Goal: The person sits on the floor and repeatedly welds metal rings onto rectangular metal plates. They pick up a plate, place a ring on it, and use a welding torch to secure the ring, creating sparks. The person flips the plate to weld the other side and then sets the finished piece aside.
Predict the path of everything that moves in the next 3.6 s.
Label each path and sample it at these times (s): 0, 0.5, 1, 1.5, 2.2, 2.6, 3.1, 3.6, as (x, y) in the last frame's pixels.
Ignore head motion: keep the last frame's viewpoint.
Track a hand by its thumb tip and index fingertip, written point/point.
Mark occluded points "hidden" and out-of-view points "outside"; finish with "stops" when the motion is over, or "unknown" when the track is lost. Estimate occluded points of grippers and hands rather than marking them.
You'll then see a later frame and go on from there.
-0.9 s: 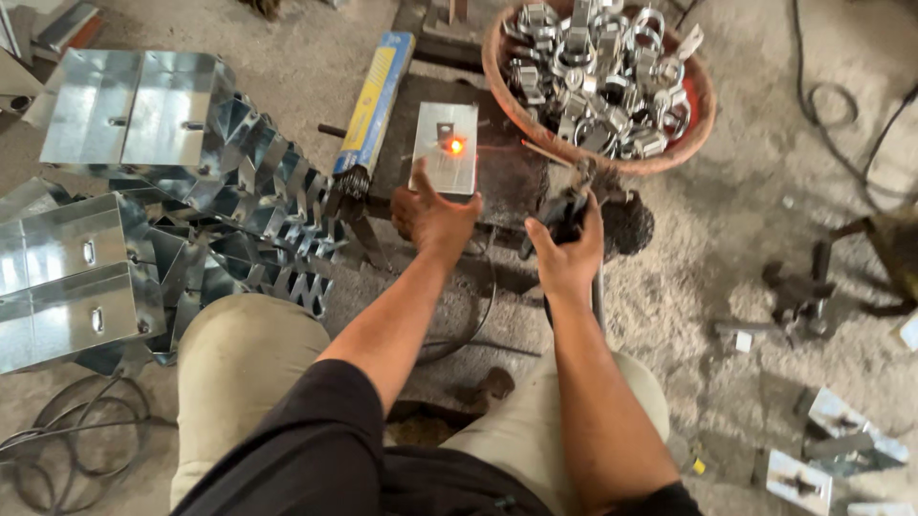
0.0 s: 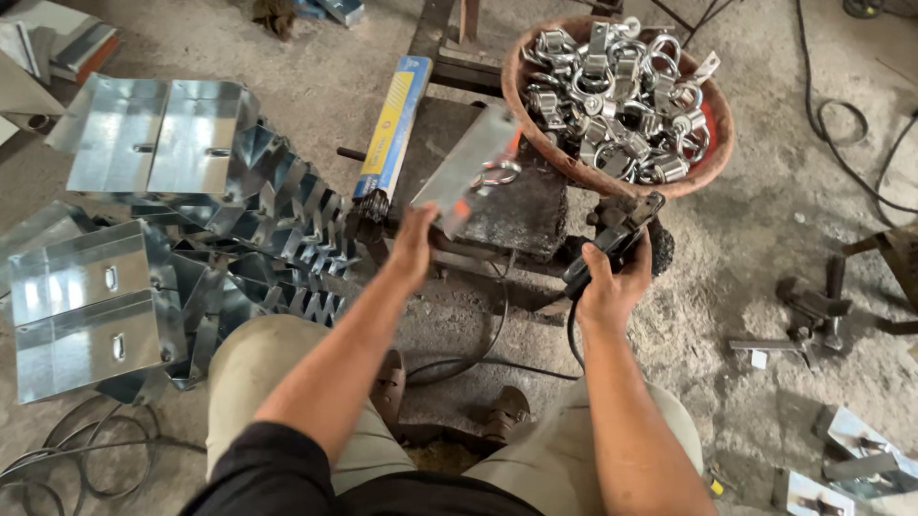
rectangular metal plate with attached ring: (468, 166) (472, 192) (473, 188) (478, 184) stops
black welding electrode holder with rod: (617, 241) (556, 244) (536, 240) (537, 231) (538, 232) (542, 230) (536, 230) (582, 219)
left hand: (431, 210)/(436, 195) (413, 225)/(423, 147) (416, 222)/(427, 149) (414, 216)/(419, 182) (421, 218)/(432, 149) (420, 214)/(431, 149) (421, 214)/(432, 142) (429, 223)/(425, 150)
right hand: (586, 248)/(628, 216) (529, 253)/(559, 230) (505, 248)/(547, 225) (509, 247)/(531, 220) (510, 246)/(531, 225) (512, 244)/(534, 223) (515, 240)/(539, 214) (575, 221)/(581, 199)

